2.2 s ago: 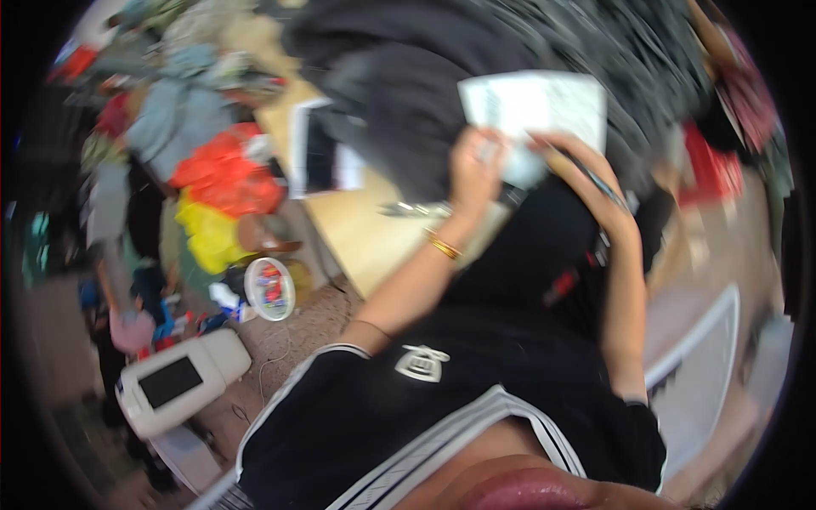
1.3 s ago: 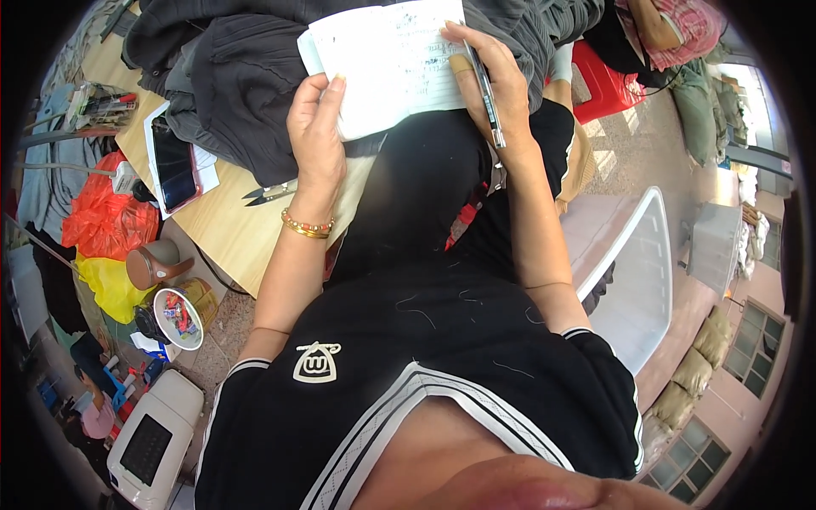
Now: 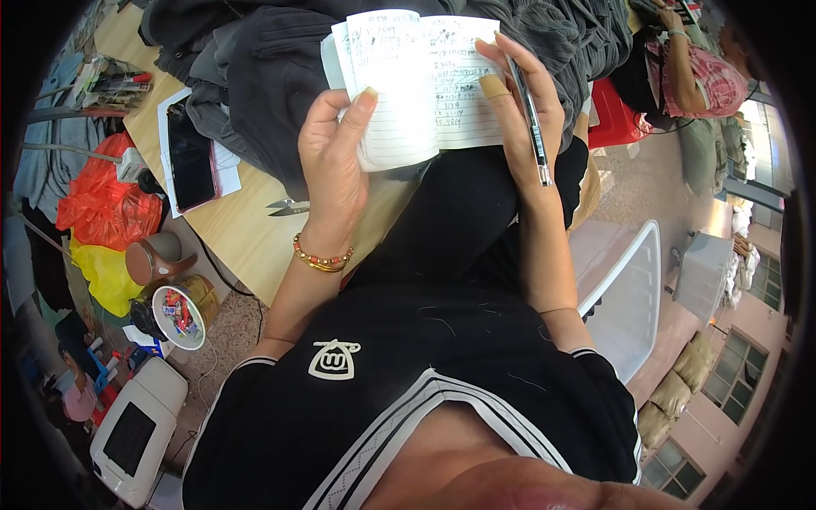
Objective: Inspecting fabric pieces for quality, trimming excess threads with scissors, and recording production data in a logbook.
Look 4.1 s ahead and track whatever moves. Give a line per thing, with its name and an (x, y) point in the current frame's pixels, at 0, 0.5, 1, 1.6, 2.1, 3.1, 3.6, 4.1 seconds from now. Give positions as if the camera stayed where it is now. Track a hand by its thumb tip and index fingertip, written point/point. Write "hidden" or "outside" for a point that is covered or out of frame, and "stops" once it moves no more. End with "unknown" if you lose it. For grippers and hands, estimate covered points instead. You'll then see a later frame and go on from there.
small lined notebook: (418, 83) (420, 84) (420, 85) (428, 85) (432, 85) (444, 75) stops
clear pen with black grip: (529, 117) (530, 120) (524, 121) (535, 119) (528, 154) (426, 190) (412, 185) (454, 194)
right hand: (492, 86)/(498, 40) (493, 85)/(502, 39) (487, 85)/(497, 42) (505, 80)/(535, 39) (477, 111)/(523, 53) (405, 185)/(365, 127) (394, 179)/(358, 124) (425, 154)/(405, 91)

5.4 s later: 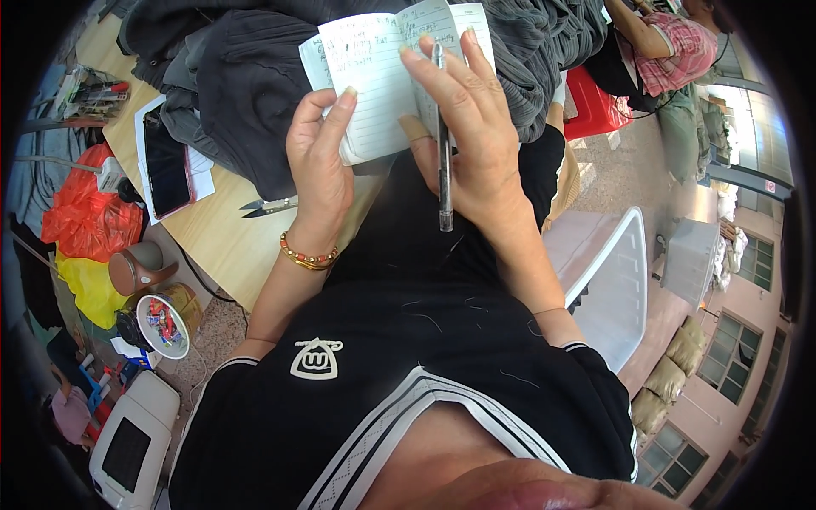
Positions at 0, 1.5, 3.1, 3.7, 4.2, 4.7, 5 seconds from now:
small lined notebook: (398, 76) (379, 81) (398, 70) (402, 73) (404, 79) (407, 87) (407, 94)
clear pen with black grip: (444, 140) (340, 216) (373, 199) (378, 203) (478, 141) (521, 133) (575, 148)
left hand: (342, 97)/(345, 91) (377, 116)/(375, 110) (372, 101)/(371, 101) (368, 102)/(371, 108) (338, 94)/(339, 93) (349, 100)/(351, 75) (337, 98)/(336, 73)
right hand: (420, 125)/(406, 57) (329, 188)/(272, 163) (352, 182)/(306, 143) (359, 183)/(313, 143) (444, 120)/(452, 63) (482, 93)/(486, 63) (544, 81)/(530, 62)

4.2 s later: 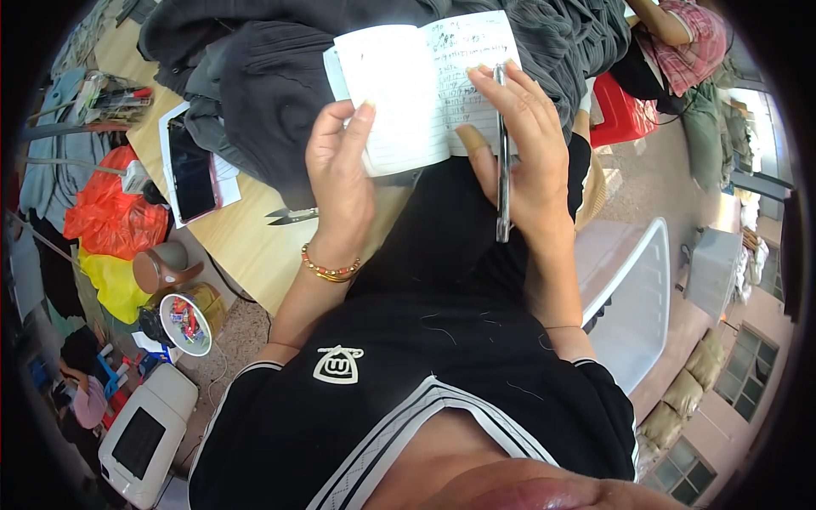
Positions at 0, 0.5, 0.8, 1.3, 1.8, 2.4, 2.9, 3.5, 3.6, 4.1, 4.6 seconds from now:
clear pen with black grip: (502, 156) (546, 146) (599, 162) (597, 351) (494, 152) (448, 113) (484, 99) (536, 101) (551, 100) stops
left hand: (362, 107)/(363, 106) (373, 113)/(374, 88) (361, 110)/(360, 84) (377, 118)/(373, 88) (366, 114)/(338, 69) (370, 113)/(356, 70) (368, 115)/(361, 69) (357, 110)/(348, 70) (352, 107)/(344, 69) (355, 111)/(332, 73) (359, 109)/(339, 70)
right hand: (469, 134)/(475, 76) (506, 105)/(510, 74) (568, 93)/(553, 73) (506, 331)/(488, 301) (459, 137)/(476, 80) (432, 124)/(440, 80) (449, 101)/(449, 82) (489, 94)/(474, 94) (506, 95)/(489, 91) (502, 93)/(488, 94) (507, 96)/(501, 71)

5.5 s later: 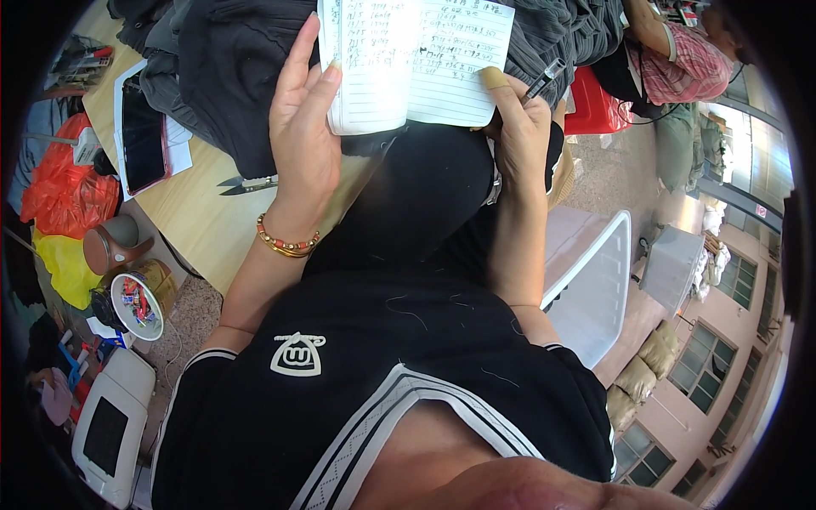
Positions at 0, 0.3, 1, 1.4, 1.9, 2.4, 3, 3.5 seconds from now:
small lined notebook: (411, 64) (410, 61) (421, 42) (418, 52) (411, 50) (409, 40) (406, 60) (411, 52)
clear pen with black grip: (538, 84) (538, 83) (400, 110) (526, 93) (468, 96) (388, 86) (528, 103) (506, 94)
left hand: (330, 66)/(317, 24) (328, 64)/(314, 24) (373, 90)/(322, 26) (355, 84)/(309, 29) (356, 83)/(319, 35) (359, 79)/(355, 55) (351, 75)/(353, 55) (352, 78)/(349, 60)
right hand: (491, 73)/(468, 71) (497, 77)/(469, 73) (396, 112)/(381, 46) (497, 81)/(526, 52) (434, 95)/(444, 62) (402, 98)/(399, 64) (489, 101)/(486, 87) (497, 95)/(505, 63)

